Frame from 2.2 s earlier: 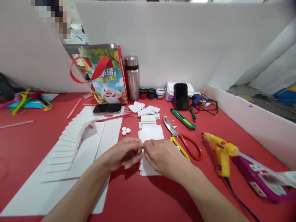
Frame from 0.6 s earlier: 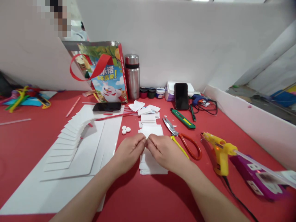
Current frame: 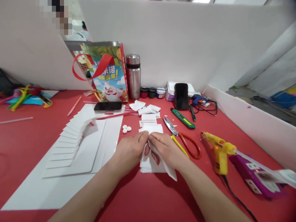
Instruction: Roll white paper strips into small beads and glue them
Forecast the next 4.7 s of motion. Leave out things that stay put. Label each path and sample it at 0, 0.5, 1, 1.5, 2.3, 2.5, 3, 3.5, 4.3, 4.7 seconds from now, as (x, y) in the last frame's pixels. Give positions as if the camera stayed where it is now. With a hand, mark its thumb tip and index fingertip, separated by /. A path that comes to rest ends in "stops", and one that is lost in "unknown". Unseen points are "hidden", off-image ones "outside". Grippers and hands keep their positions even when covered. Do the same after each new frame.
white paper strip: (163, 162) (148, 137) (148, 135) (149, 137) (164, 155) (164, 156) (163, 157) (164, 164) (160, 162) (158, 164)
left hand: (129, 142)/(135, 136) (132, 138)/(140, 132) (133, 139)/(139, 129) (134, 138)/(143, 132) (132, 136)/(137, 136) (132, 136)/(137, 136) (132, 136)/(136, 138) (133, 136)/(134, 145) (133, 138)/(136, 145) (130, 138)/(133, 140)
right hand: (134, 134)/(136, 150) (135, 135)/(138, 145) (134, 136)/(136, 143) (135, 138)/(138, 147) (135, 131)/(137, 140) (133, 133)/(138, 140) (133, 134)/(136, 140) (133, 137)/(138, 141) (135, 136)/(138, 141) (132, 134)/(134, 140)

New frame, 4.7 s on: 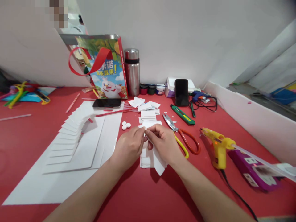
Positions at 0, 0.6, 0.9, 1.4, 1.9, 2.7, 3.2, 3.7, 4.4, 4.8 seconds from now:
white paper strip: (157, 158) (158, 154) (160, 151) (146, 131) (149, 130) (161, 147) (147, 129) (147, 130) (160, 144) (149, 130)
left hand: (130, 134)/(133, 136) (131, 133)/(138, 131) (131, 130)/(136, 131) (131, 130)/(136, 130) (133, 132)/(140, 127) (131, 130)/(137, 127) (131, 131)/(137, 126) (133, 131)/(139, 129) (131, 130)/(137, 128) (131, 129)/(136, 125)
right hand: (132, 129)/(134, 136) (135, 127)/(134, 133) (137, 125)/(132, 132) (135, 130)/(135, 137) (137, 130)/(135, 136) (133, 127)/(137, 139) (134, 130)/(134, 138) (137, 131)/(134, 137) (137, 124)/(133, 134) (135, 130)/(136, 136)

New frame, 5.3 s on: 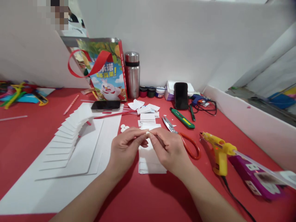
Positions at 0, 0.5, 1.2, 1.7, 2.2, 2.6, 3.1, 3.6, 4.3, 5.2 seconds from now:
white paper strip: (148, 133) (158, 142) (146, 134) (148, 133) (147, 133) (145, 133) (150, 140) (145, 132) stops
right hand: (137, 135)/(134, 140) (139, 125)/(133, 138) (134, 135)/(135, 143) (137, 135)/(133, 139) (134, 135)/(132, 138) (133, 137)/(131, 138) (132, 134)/(129, 138) (133, 136)/(133, 146) (133, 132)/(132, 139) (132, 132)/(134, 141)

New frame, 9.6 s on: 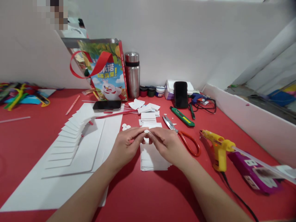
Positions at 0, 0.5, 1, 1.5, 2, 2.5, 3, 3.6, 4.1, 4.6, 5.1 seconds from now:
white paper strip: (147, 131) (152, 135) (146, 130) (148, 131) (147, 133) (147, 130) (149, 133) (147, 130) (148, 131) (147, 132) (145, 131)

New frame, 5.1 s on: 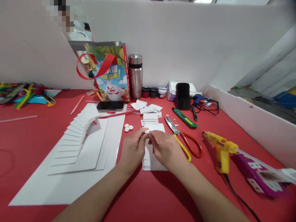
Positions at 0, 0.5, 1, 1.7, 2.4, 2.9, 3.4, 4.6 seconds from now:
right hand: (140, 139)/(136, 140) (141, 133)/(140, 138) (142, 129)/(141, 136) (139, 130)/(136, 136) (140, 130)/(138, 132) (143, 125)/(139, 129) (137, 132)/(136, 137) (141, 126)/(137, 133)

